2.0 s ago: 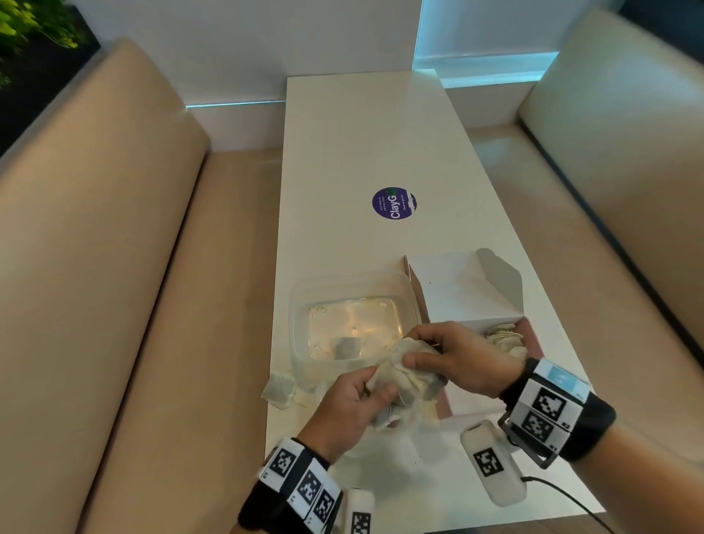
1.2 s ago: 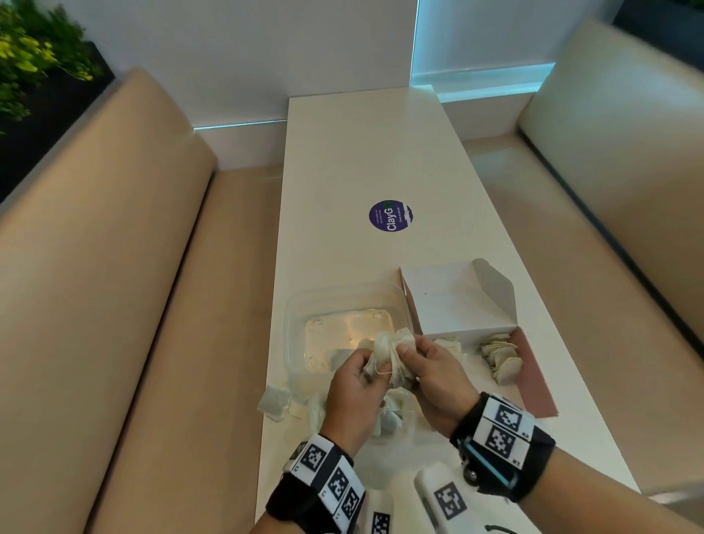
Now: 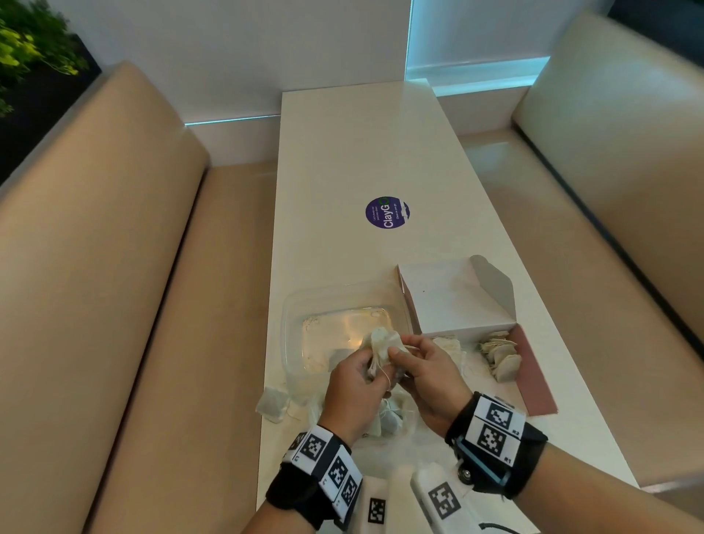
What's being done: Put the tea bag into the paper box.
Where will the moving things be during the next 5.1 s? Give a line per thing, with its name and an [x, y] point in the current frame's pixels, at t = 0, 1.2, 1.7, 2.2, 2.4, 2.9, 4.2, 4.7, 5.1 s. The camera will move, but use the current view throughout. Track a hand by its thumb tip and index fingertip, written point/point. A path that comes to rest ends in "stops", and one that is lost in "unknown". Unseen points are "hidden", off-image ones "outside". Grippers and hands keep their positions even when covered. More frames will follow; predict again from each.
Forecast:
bunch of tea bags: [385, 350] [432, 358] [508, 381] [502, 373] stops
left hand: [396, 361]/[400, 350] [387, 350]/[401, 357] [363, 370]/[374, 367] [351, 369]/[362, 367] [354, 369]/[364, 364] [377, 370]/[367, 341] [305, 410]/[312, 401] [278, 403]/[278, 409] [267, 405]/[265, 412]
right hand: [390, 352]/[391, 337] [444, 353]/[438, 347] [514, 382]/[500, 373] [504, 356]/[496, 346] [513, 361]/[502, 341] [396, 370]/[402, 354] [342, 348]/[343, 346] [343, 356]/[338, 345] [351, 364]/[346, 349]

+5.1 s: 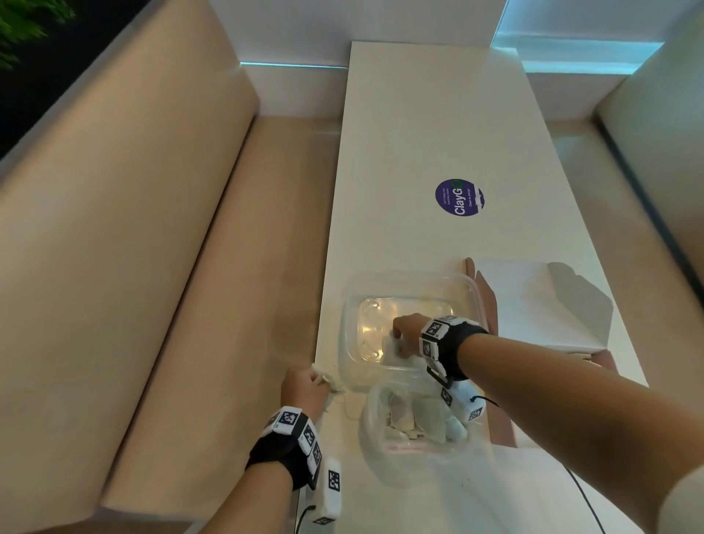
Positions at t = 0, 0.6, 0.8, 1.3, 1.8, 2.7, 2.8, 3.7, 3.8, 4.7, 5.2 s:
white tea bag: [327, 381] [384, 364] [407, 371] [429, 374] hidden hidden hidden hidden hidden hidden hidden
white tea bag: [398, 347] [437, 313] [428, 357] [447, 382] hidden hidden hidden hidden hidden hidden hidden
stack of white tea bags: hidden hidden hidden hidden [442, 399] [461, 398] [460, 397] [454, 372] [454, 372] [459, 376] [430, 375]
left hand: [319, 385]/[321, 395] [380, 364]/[386, 363] [410, 353]/[424, 359] [421, 363]/[439, 370] [432, 376]/[436, 389] [431, 385]/[443, 388] [432, 384]/[441, 384] [429, 367]/[442, 367] [433, 368]/[446, 364] [436, 371]/[445, 363] [420, 384]/[426, 362]
right hand: [408, 356]/[401, 339] [438, 329]/[453, 331] [446, 376]/[438, 374] [460, 409]/[455, 400] [466, 422]/[467, 419] [485, 404]/[493, 403] [486, 403]/[492, 402] [475, 377]/[472, 357] [471, 371]/[467, 357] [485, 373]/[465, 353] [568, 380]/[530, 366]

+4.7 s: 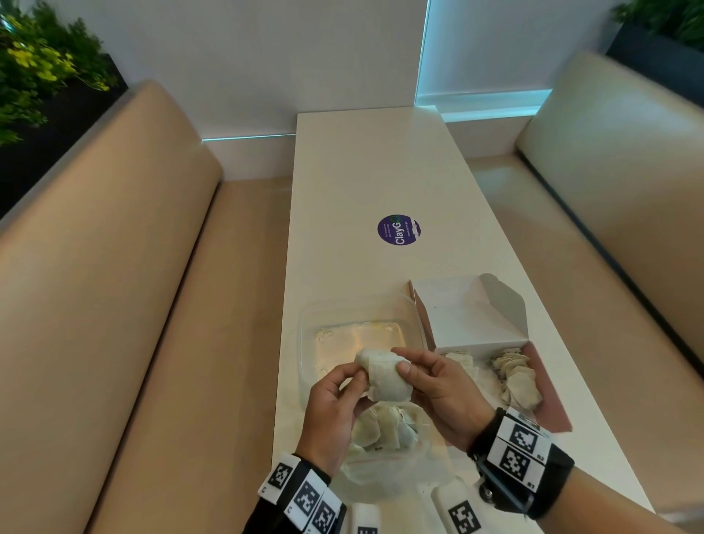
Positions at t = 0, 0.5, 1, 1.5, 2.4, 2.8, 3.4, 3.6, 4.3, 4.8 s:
stack of white tea bags: [383, 374] [360, 379] [366, 376] [378, 411] [341, 392] [321, 416] [328, 409] [342, 411] [334, 411] [351, 422]
left hand: [362, 373]/[373, 367] [354, 388]/[355, 367] [374, 394]/[370, 372] [370, 408]/[376, 401] [330, 394]/[333, 390] [313, 414]/[315, 409] [319, 403]/[307, 392] [333, 404]/[335, 406] [326, 402]/[326, 409] [353, 417]/[350, 420]
right hand: [400, 366]/[388, 355] [441, 353]/[432, 354] [386, 396]/[379, 386] [391, 399]/[393, 400] [379, 392]/[385, 392] [381, 424]/[384, 412] [402, 406]/[402, 400] [396, 403]/[395, 396] [393, 422]/[404, 435] [378, 447]/[375, 436]

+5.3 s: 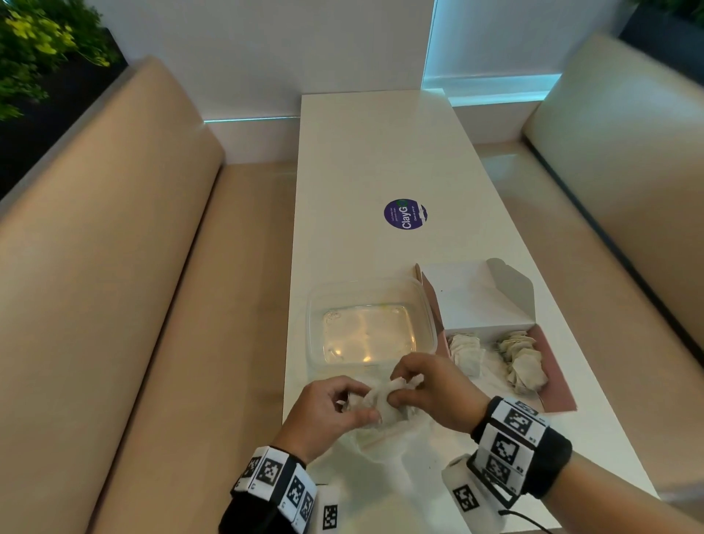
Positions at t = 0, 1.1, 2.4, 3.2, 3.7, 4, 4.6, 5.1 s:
small bunch of tea bags: hidden hidden [383, 409] [401, 415] [393, 398] [399, 401] [528, 359] [537, 371]
stack of white tea bags: [372, 405] [373, 410] [328, 404] [334, 393] [379, 421] [381, 424] [393, 395] [393, 399]
left hand: [380, 419]/[375, 396] [364, 389]/[365, 409] [322, 397]/[323, 414] [330, 389]/[330, 399] [367, 394]/[374, 410] [370, 396]/[375, 410] [379, 381]/[384, 393] [376, 387]/[385, 397]
right hand: [390, 398]/[397, 390] [384, 410]/[392, 405] [392, 409]/[397, 411] [402, 400]/[399, 397] [390, 387]/[387, 387] [393, 393]/[395, 389] [524, 355]/[528, 352] [546, 382]/[539, 374]

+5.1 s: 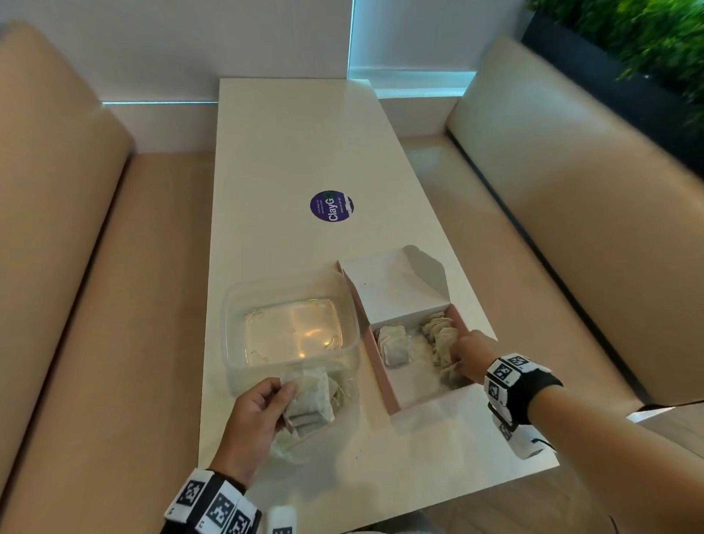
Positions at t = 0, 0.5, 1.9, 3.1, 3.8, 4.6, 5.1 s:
small bunch of tea bags: [449, 352] [448, 352] [432, 362] stops
stack of white tea bags: [309, 397] [311, 388] [337, 355] [377, 356] [367, 353] [370, 362] [370, 362]
handful of tea bags: hidden hidden hidden hidden hidden [293, 411] [265, 412]
small bunch of tea bags: hidden hidden hidden hidden hidden [315, 406] [330, 375]
left hand: [292, 387]/[300, 397] [298, 384]/[306, 394] [341, 392]/[337, 370] [301, 387]/[304, 381] [285, 399]/[288, 397] [290, 414]/[294, 406] [267, 395]/[266, 389]
right hand: [459, 361]/[454, 355] [447, 353]/[445, 328] [336, 365]/[337, 343] [386, 365]/[382, 359] [358, 355]/[355, 339] [325, 402]/[316, 393] [321, 380]/[321, 369]

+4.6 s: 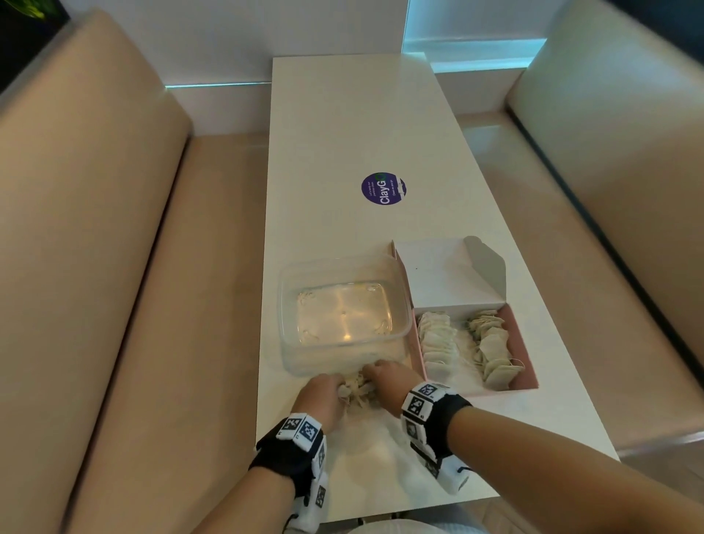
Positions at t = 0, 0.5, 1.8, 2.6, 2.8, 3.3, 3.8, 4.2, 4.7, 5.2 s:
handful of tea bags: [344, 391] [321, 390] [331, 385] [333, 366] [330, 361] [338, 366] [324, 378] [332, 381] [338, 358] [334, 381]
small bunch of tea bags: [366, 389] [385, 360] [366, 340] [369, 340] [374, 340] [367, 363] [371, 350] [374, 382] [376, 383] [368, 364]
left hand: [342, 393]/[345, 386] [323, 374]/[322, 368] [331, 351]/[347, 351] [340, 354]/[346, 350] [333, 350]/[338, 348] [354, 355]/[363, 348] [334, 358]/[333, 362] [352, 368]/[356, 369] [341, 353]/[347, 355] [347, 353]/[358, 362]
right hand: [377, 385]/[367, 375] [376, 364]/[376, 353] [349, 356]/[353, 345] [371, 335]/[360, 339] [379, 331]/[368, 336] [362, 350]/[360, 341] [371, 348]/[376, 351] [363, 371]/[368, 369] [369, 375]/[377, 373] [366, 343]/[367, 348]

